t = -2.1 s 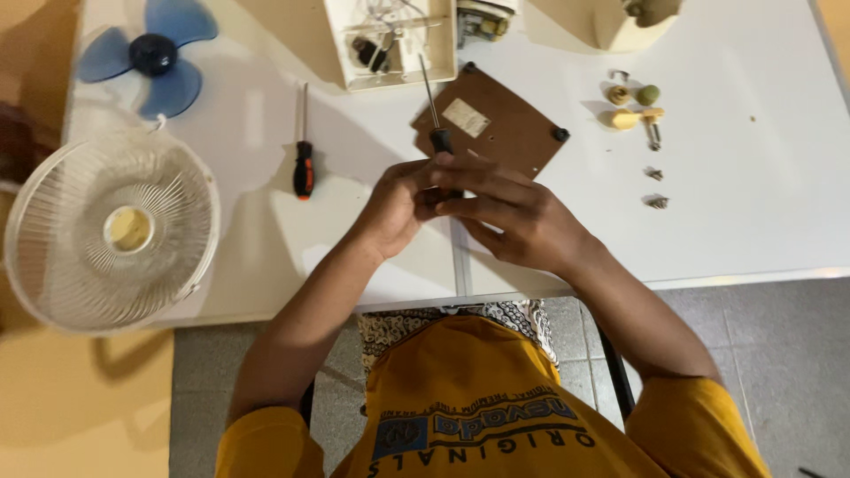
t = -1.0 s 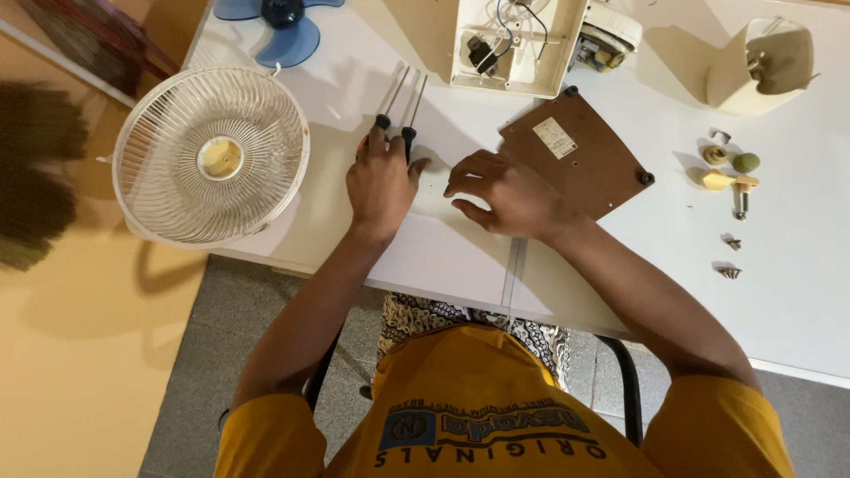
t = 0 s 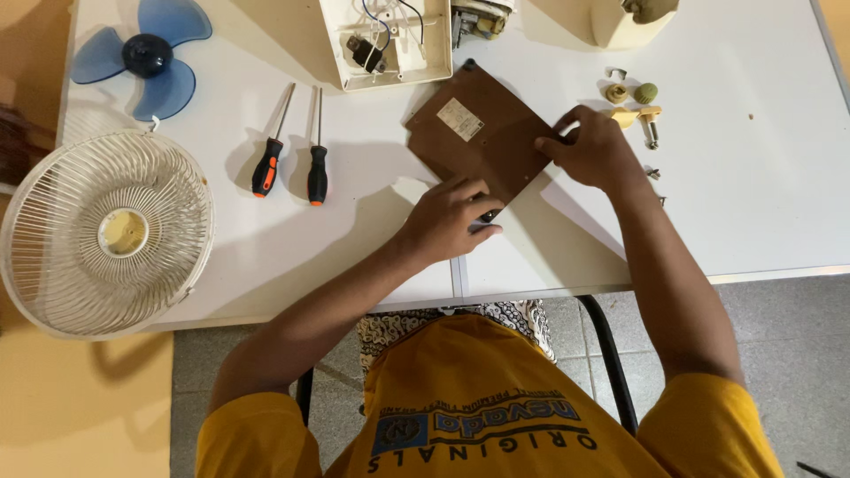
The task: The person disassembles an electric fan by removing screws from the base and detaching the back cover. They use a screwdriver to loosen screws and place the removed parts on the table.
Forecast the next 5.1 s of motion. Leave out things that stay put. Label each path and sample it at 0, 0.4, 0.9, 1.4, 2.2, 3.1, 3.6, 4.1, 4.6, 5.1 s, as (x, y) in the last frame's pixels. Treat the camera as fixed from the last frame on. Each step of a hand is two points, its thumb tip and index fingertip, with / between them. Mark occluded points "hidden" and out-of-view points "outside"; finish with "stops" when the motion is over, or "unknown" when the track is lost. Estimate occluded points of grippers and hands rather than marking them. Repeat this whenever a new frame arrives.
brown fan base cover plate: (485, 138) (509, 119) (488, 222) (505, 213) (486, 219) (478, 235) (461, 231) (468, 228) (467, 220) (458, 210)
small black rubber foot: (486, 216) (482, 196) (476, 166) (469, 126) (450, 128) hidden hidden hidden hidden (432, 139)
left hand: (499, 230)/(496, 206) (489, 186)/(487, 170) (451, 127)/(455, 128) (466, 146)/(461, 119) (441, 140)/(443, 121) (440, 151)/(446, 138) (426, 155)/(437, 144) (430, 151)/(443, 141) (424, 147)/(431, 135) (430, 144)/(432, 135)
right hand: (544, 145)/(564, 132) (571, 89)/(593, 35) (475, 152)/(480, 137) (488, 122)/(486, 125) (464, 133)/(460, 123) (464, 153)/(453, 140) (457, 172)/(443, 160) (471, 156)/(455, 134) (475, 150)/(458, 129) (474, 146)/(471, 128)

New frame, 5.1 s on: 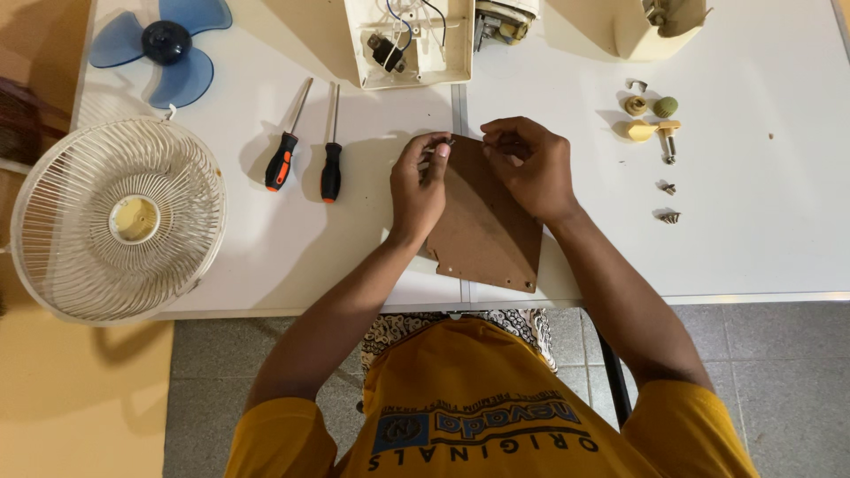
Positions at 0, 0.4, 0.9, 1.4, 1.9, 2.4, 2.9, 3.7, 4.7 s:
small black rubber foot: (448, 139) (459, 140) (476, 140) (491, 146) (490, 158) (488, 159) (486, 161) stops
left hand: (445, 145)/(448, 136) (447, 146)/(448, 137) (472, 150)/(472, 128) (483, 156)/(481, 143) (479, 170)/(482, 157) (480, 173)/(479, 159) (480, 175)/(478, 163) (472, 169)/(474, 161) (472, 170)/(473, 163)
right hand: (490, 149)/(488, 130) (492, 147)/(494, 132) (491, 146)/(499, 131) (505, 150)/(521, 135) (502, 167)/(518, 154) (500, 172)/(514, 155) (497, 174)/(510, 160) (492, 175)/(493, 162) (491, 172)/(493, 159)

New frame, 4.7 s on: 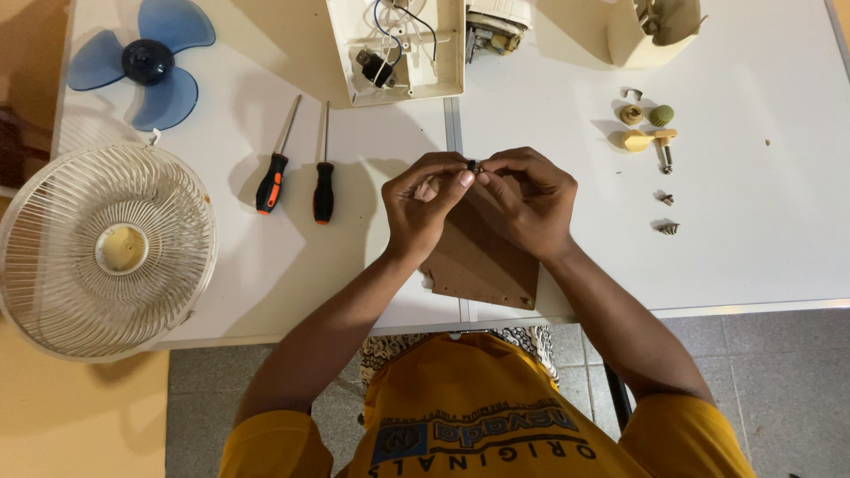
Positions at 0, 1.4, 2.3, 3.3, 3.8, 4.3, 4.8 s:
small black rubber foot: (471, 166) (472, 168) (473, 171) (472, 170) (472, 170) (472, 170) (520, 170)
left hand: (464, 177)/(465, 169) (463, 177)/(463, 169) (464, 178)/(465, 172) (464, 179)/(465, 173) (464, 179)/(464, 174) (464, 179)/(465, 175) (515, 179)/(515, 152)
right hand: (483, 179)/(485, 166) (486, 170)/(486, 168) (486, 174)/(486, 174) (480, 184)/(487, 169) (480, 184)/(486, 162) (480, 187)/(485, 161) (526, 194)/(535, 166)

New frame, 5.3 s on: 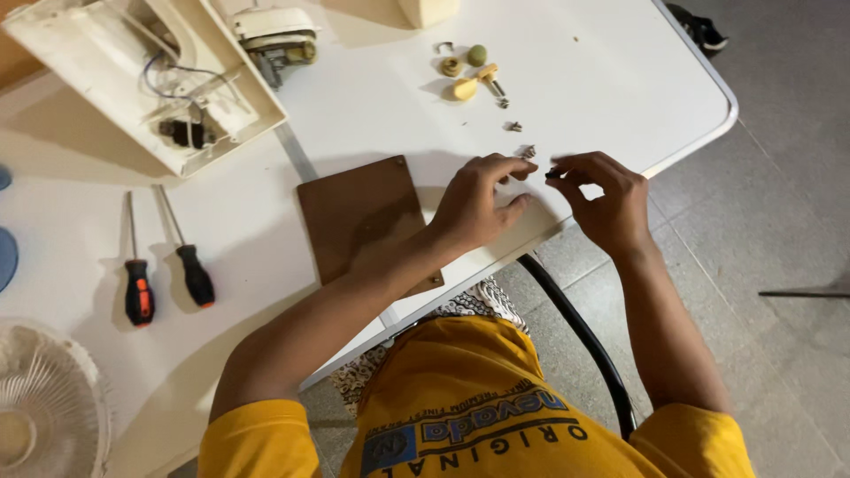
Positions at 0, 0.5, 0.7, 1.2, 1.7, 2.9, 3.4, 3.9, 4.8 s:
brown fan base cover plate: (365, 230) (365, 230) (365, 230) (365, 230) (365, 230) (293, 169) (302, 185) (280, 203) (280, 203)
left hand: (530, 200)/(530, 168) (517, 210)/(519, 192) (511, 209)/(514, 194) (503, 205)/(506, 187) (410, 191)/(405, 174) (285, 194)/(298, 199) (282, 246)/(300, 236) (239, 255)/(246, 244) (164, 281)/(141, 289)
right hand: (551, 176)/(553, 157) (561, 172)/(558, 169) (560, 178)/(559, 173) (554, 171)/(558, 157) (445, 174)/(446, 153) (374, 167)/(358, 159) (372, 209)/(354, 199) (333, 214)/(326, 205) (180, 285)/(137, 264)

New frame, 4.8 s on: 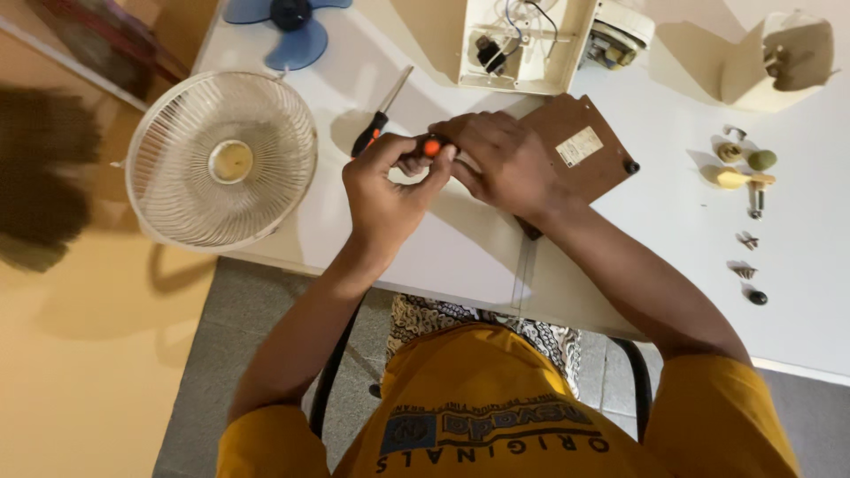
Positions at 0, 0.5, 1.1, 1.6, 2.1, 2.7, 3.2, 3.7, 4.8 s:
black and orange Phillips screwdriver: (430, 146) (600, 179) (614, 200) (630, 205) (623, 216) (615, 217) (617, 214) (627, 209) (626, 206)
brown fan base cover plate: (560, 162) (554, 158) (575, 158) (574, 165) (577, 172) (581, 172) (577, 169) stops
left hand: (448, 155)/(430, 149) (523, 211)/(550, 179) (551, 221)/(570, 185) (555, 228)/(568, 195) (557, 233)/(572, 196) (560, 231)/(575, 194) (577, 256)/(578, 236) (573, 247)/(579, 234) (570, 244)/(576, 231)
right hand: (439, 166)/(437, 131) (606, 171)/(645, 124) (618, 191)/(656, 151) (640, 191)/(678, 157) (630, 215)/(668, 183) (650, 205)/(636, 195) (641, 207)/(659, 180) (671, 193)/(672, 181) (660, 192)/(673, 176)

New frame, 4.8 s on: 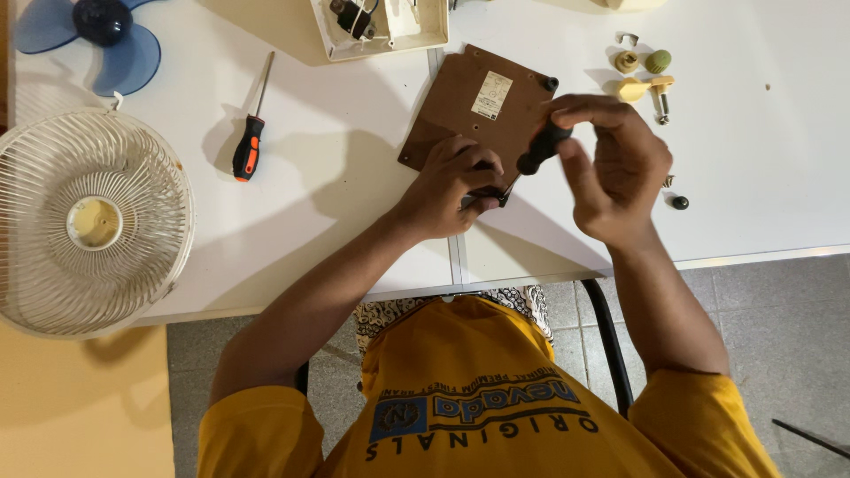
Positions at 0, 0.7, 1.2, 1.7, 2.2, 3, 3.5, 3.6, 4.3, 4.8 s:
black and orange Phillips screwdriver: (533, 161) (534, 164) (538, 162) (529, 167) (533, 164) (425, 145) (294, 134) (296, 136) (280, 137) (274, 135)
black and orange flathead screwdriver: (254, 121) (254, 121) (254, 121) (254, 121) (254, 121) (254, 121) (250, 126) (251, 133) stops
left hand: (495, 208)/(495, 195) (497, 208)/(496, 193) (496, 206)/(495, 191) (495, 205)/(499, 190) (495, 205)/(497, 193) (417, 152)/(417, 135) (268, 165)/(253, 125) (270, 171)/(253, 133) (266, 201)/(236, 143) (418, 171)/(401, 114)
right hand: (552, 146)/(561, 126) (538, 155)/(580, 128) (562, 155)/(560, 131) (539, 162)/(543, 144) (539, 158)/(545, 139) (439, 175)/(441, 145) (323, 187)/(294, 189) (317, 184)/(290, 187) (303, 188)/(276, 190) (461, 116)/(458, 114)

